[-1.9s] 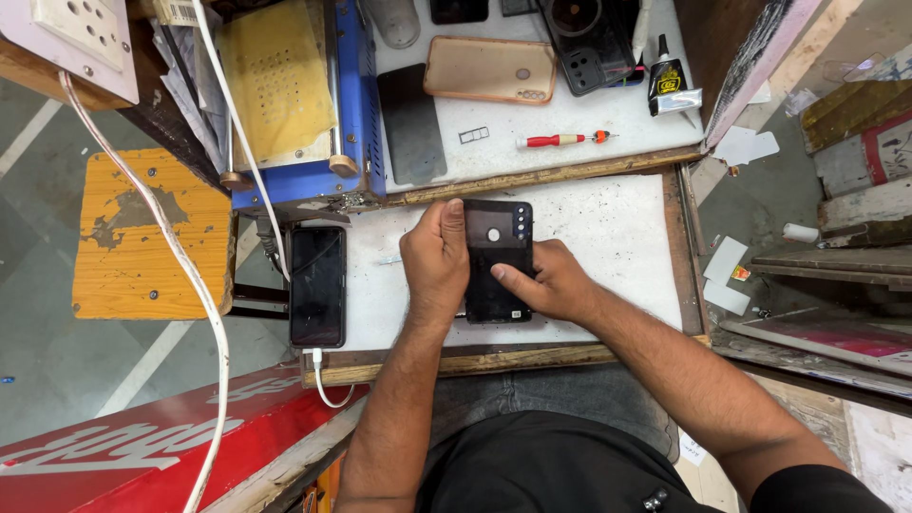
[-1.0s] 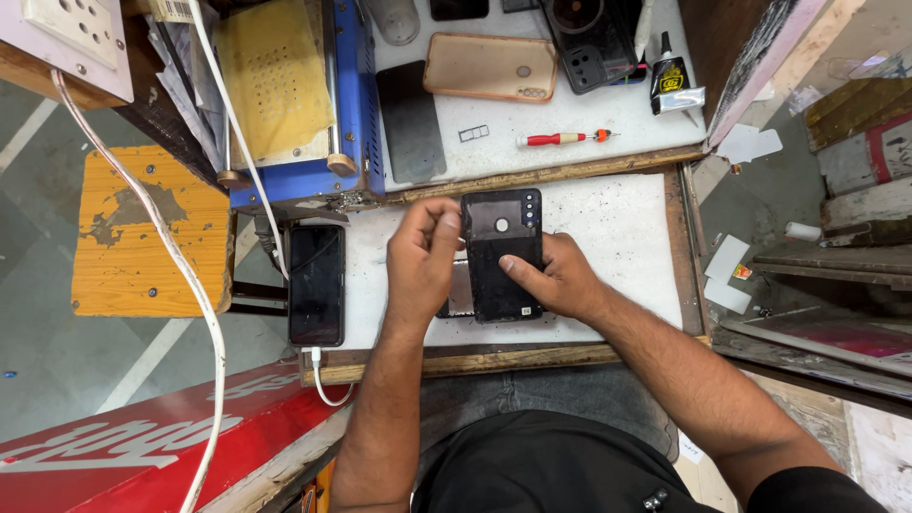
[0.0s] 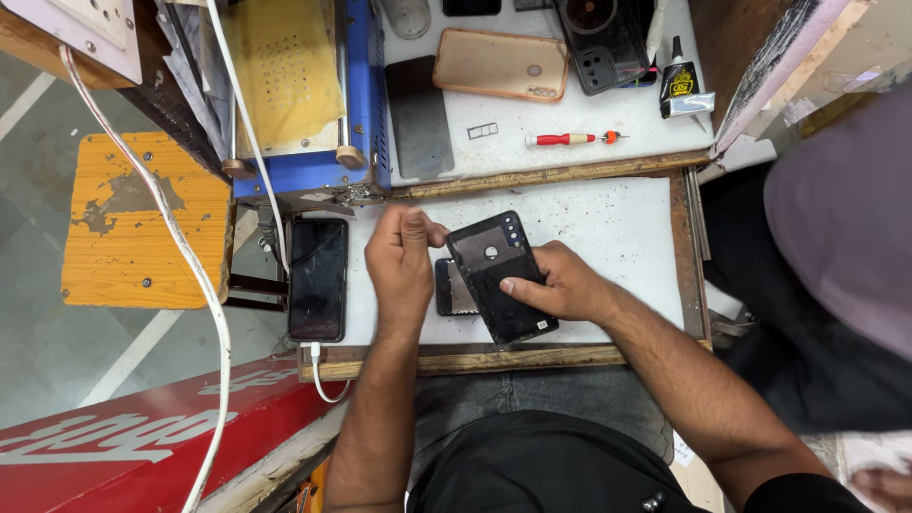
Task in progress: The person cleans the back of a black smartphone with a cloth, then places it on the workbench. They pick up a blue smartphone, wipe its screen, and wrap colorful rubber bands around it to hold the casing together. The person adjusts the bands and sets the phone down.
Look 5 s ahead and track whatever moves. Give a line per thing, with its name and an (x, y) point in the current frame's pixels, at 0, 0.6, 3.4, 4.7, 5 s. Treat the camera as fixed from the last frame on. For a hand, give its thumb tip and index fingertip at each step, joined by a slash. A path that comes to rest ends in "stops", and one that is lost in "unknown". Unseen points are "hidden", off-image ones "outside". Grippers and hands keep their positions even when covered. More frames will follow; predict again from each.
black phone back cover: (502, 276) (462, 289) (277, 308) (458, 240) (456, 241)
left hand: (415, 200)/(428, 220) (373, 240)/(386, 244) (270, 352)/(275, 335) (387, 280)/(386, 267) (395, 271)/(401, 271)
right hand: (503, 273)/(500, 272) (466, 296)/(466, 294) unknown

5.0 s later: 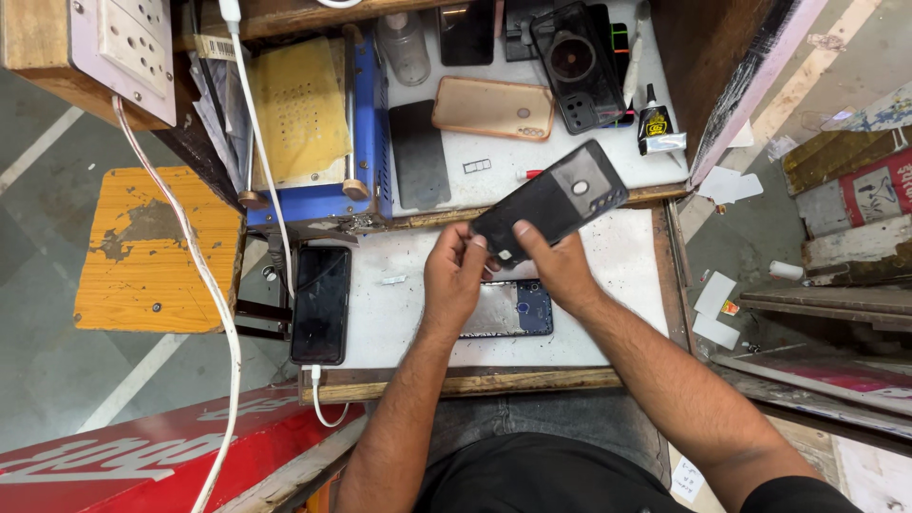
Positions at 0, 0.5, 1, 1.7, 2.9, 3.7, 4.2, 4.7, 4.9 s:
black phone back cover: (549, 204) (558, 209) (551, 223) (546, 226) (553, 210) (509, 230) (509, 235) (508, 238) (517, 225)
left hand: (481, 238)/(485, 239) (486, 233)/(495, 227) (476, 229)/(488, 231) (461, 228)/(476, 233) (459, 242)/(462, 242) (418, 226)/(426, 225) (481, 241)/(474, 247) (484, 245)/(480, 251) (487, 247)/(485, 240)
right hand: (522, 225)/(516, 212) (518, 226)/(511, 224) (511, 239)/(504, 232) (508, 245)/(503, 237) (514, 231)/(507, 226) (507, 242)/(490, 241) (503, 246)/(490, 255) (505, 247)/(497, 264) (513, 236)/(503, 255)

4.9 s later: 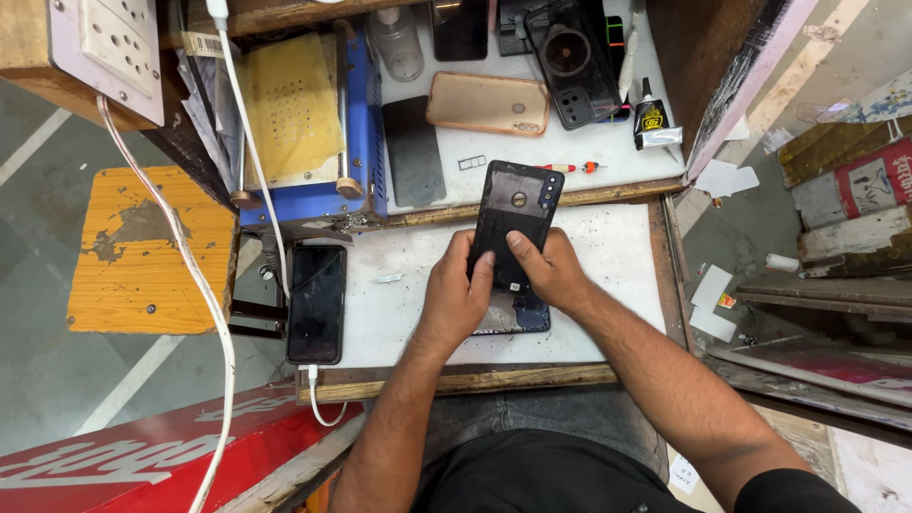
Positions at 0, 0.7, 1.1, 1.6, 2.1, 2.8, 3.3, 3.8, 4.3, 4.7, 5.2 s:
black phone back cover: (514, 227) (507, 233) (504, 233) (496, 242) (497, 263) (518, 234) (513, 237) (524, 234) (514, 243) (489, 285) (523, 260)
pink patterned cloth: hidden hidden hidden hidden hidden hidden hidden hidden (301, 260) (405, 260) (528, 214)
left hand: (486, 249)/(483, 242) (490, 223)/(482, 202) (491, 229)/(479, 202) (475, 220)/(468, 213) (419, 187)/(413, 179) (478, 169)/(466, 189) (426, 98)/(415, 76) outside (324, 277)/(297, 279) (406, 308)/(408, 275) (526, 257)/(532, 238)
right hand: (511, 237)/(501, 256) (504, 243)/(491, 248) (516, 228)/(503, 234) (512, 235)/(501, 237) (508, 251)/(497, 258) (542, 191)/(483, 222) (535, 191)/(480, 198) (543, 191)/(496, 182) (538, 191)/(489, 178) (499, 238)/(453, 230) (551, 204)/(506, 191)

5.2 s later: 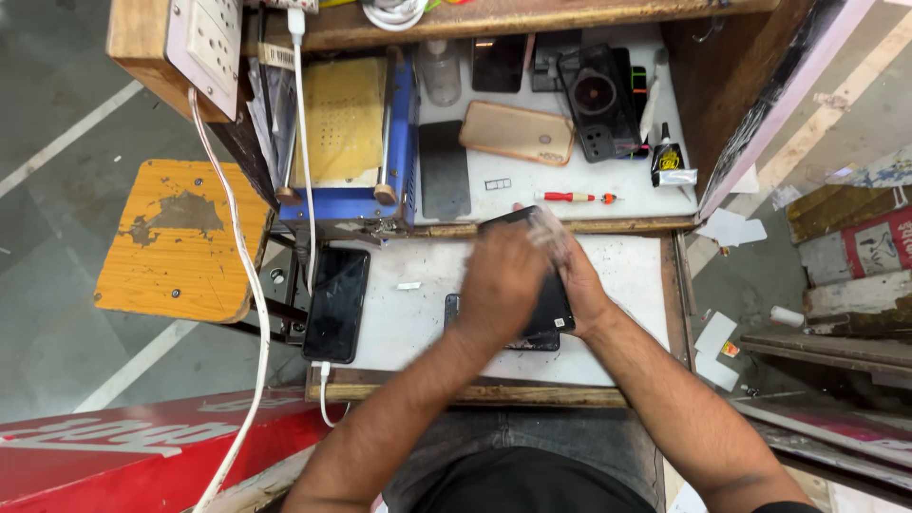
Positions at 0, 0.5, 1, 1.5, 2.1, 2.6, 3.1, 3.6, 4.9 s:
black phone back cover: (536, 278) (564, 237) (545, 250) (549, 245) (540, 257) (526, 269) (528, 268) (531, 265) (535, 262)
pink patterned cloth: (546, 234) (555, 267) (510, 157) hidden hidden hidden hidden hidden hidden
left hand: (541, 273)/(548, 256) (554, 282)/(558, 263) (502, 191)/(514, 169) (439, 11)/outside (506, 221)/(504, 206) (483, 220)/(489, 236) (490, 220)/(497, 236) (477, 218)/(479, 207) (505, 238)/(514, 234)
right hand: (567, 228)/(525, 213) (604, 213)/(554, 189) (589, 214)/(524, 211) (596, 206)/(535, 190) (578, 217)/(513, 215) (560, 238)/(500, 249) (563, 235)/(503, 251) (567, 230)/(504, 234) (547, 252)/(526, 246)

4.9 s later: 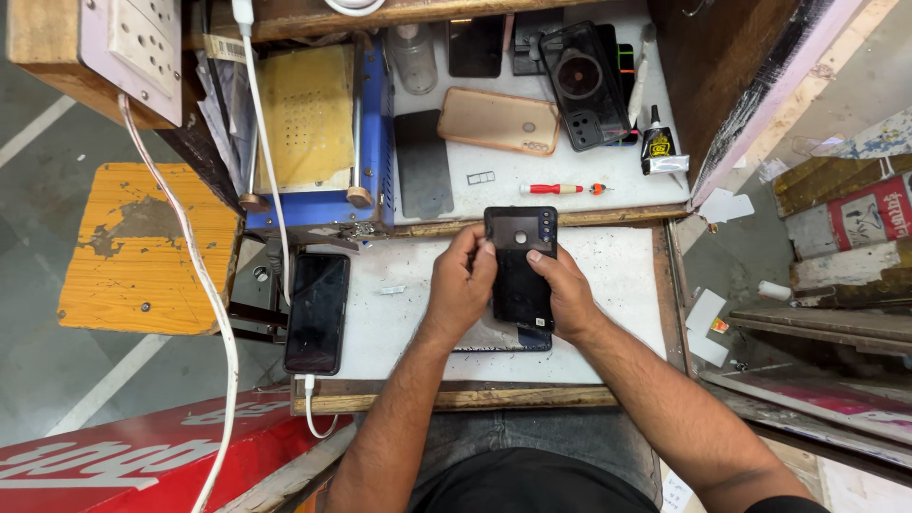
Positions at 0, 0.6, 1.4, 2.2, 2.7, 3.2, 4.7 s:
black phone back cover: (522, 266) (518, 271) (516, 272) (515, 270) (511, 273) (529, 249) (529, 253)
left hand: (488, 243)/(498, 238) (484, 256)/(494, 245) (485, 256)/(499, 237) (483, 243)/(484, 240) (462, 239)/(465, 243) (449, 237)/(455, 232) (423, 265)/(408, 242)
right hand: (533, 255)/(511, 247) (529, 259)/(502, 249) (527, 259)/(501, 247) (525, 259)/(505, 245) (523, 258)/(494, 244) (543, 228)/(519, 216) (536, 249)/(510, 222)

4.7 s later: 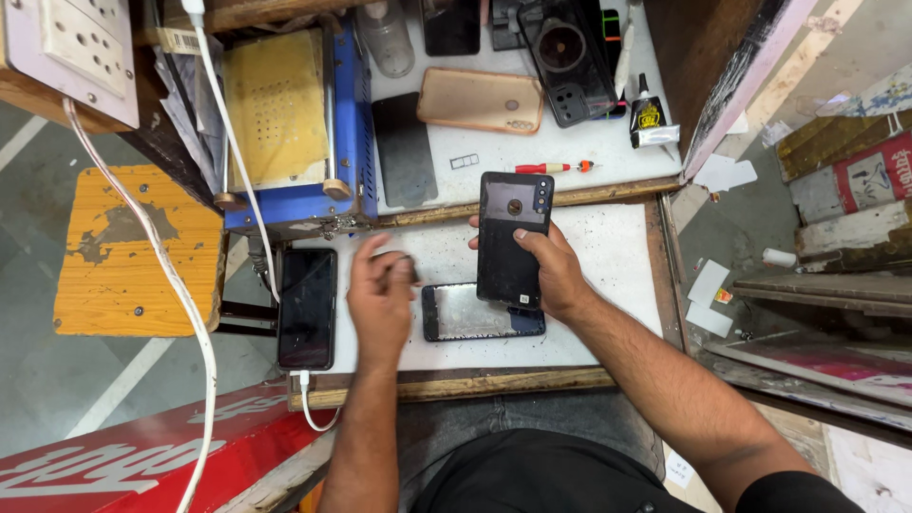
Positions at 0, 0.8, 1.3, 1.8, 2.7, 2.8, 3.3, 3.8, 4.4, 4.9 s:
left hand: (406, 258)/(390, 235) (472, 220)/(467, 199) (470, 219)/(465, 199) (468, 222)/(469, 205) (469, 224)/(469, 214) (469, 226)/(468, 216) (466, 222)/(467, 212) (466, 227)/(466, 214) stops
right hand: (519, 236)/(492, 209) (515, 236)/(500, 223) (513, 236)/(499, 223) (512, 239)/(499, 232) stops

